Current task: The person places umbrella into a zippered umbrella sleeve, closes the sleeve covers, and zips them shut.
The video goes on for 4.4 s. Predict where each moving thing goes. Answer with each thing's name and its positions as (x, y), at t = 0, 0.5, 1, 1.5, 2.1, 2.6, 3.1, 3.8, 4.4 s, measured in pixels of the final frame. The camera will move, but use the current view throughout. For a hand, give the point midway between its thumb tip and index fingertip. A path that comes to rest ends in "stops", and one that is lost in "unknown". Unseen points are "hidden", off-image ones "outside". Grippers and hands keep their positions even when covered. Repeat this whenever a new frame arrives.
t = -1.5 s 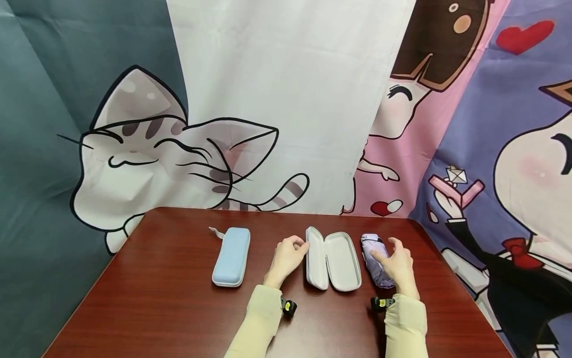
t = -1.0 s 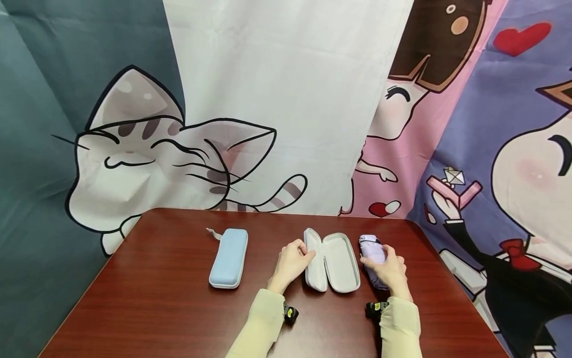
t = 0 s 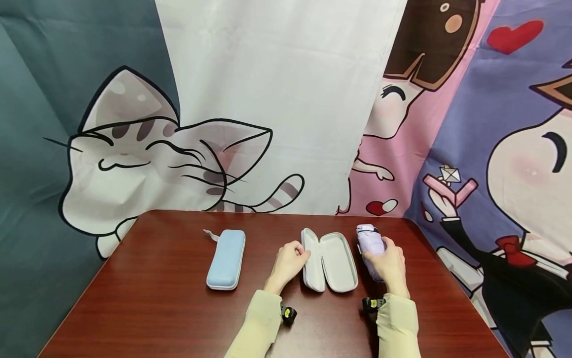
folded lavender umbrella: (372, 253) (357, 250) (341, 258) (337, 260) stops
left hand: (306, 255) (306, 255) (306, 255) (306, 256) (305, 255) (305, 255) (307, 255) (307, 255) (306, 242)
right hand: (375, 247) (360, 243) (341, 250) (337, 253) (336, 256) (345, 260) (347, 264) (354, 252) (352, 255)

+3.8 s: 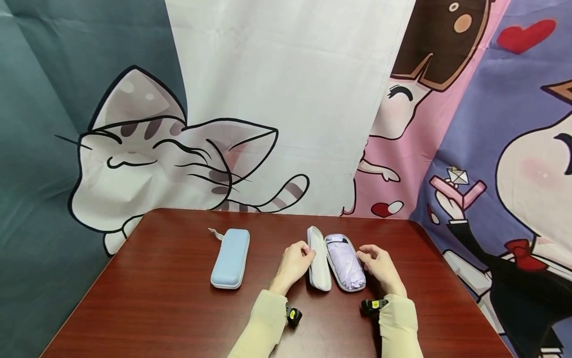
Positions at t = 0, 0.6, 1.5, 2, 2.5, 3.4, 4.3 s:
left hand: (312, 255) (310, 243) (318, 238) (333, 242) (346, 249) (351, 259) (348, 255)
right hand: (359, 253) (356, 257) (354, 258) (353, 258) (355, 259) (355, 258) (348, 245)

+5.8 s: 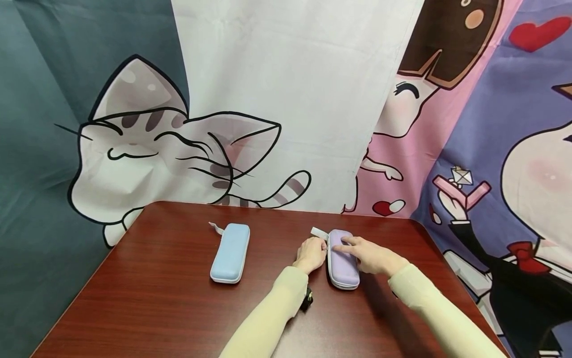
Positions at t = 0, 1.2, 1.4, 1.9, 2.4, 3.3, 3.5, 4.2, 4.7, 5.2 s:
left hand: (325, 253) (321, 263) (318, 264) (314, 266) (310, 267) (303, 269) stops
right hand: (347, 257) (342, 264) (342, 265) (341, 265) (340, 265) (334, 264) (333, 266) (329, 263) (336, 258) (339, 261)

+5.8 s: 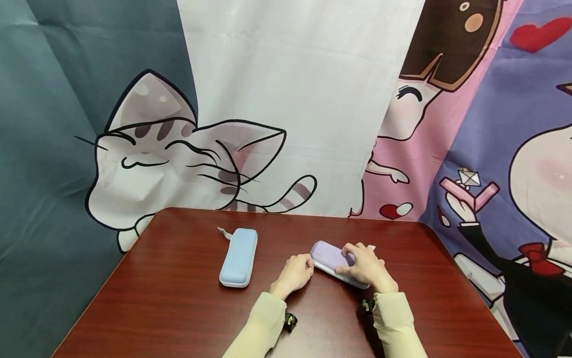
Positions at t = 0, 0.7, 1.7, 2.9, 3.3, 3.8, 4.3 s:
right hand: (340, 265) (331, 264) (329, 258) (335, 258) (334, 265) (333, 268) (333, 270)

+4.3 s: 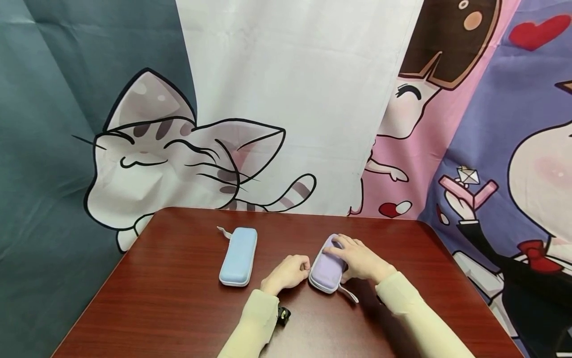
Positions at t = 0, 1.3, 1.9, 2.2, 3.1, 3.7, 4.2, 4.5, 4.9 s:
left hand: (306, 275) (300, 275) (300, 275) (300, 277) (305, 279) (306, 274) (314, 268) (322, 266) (322, 259)

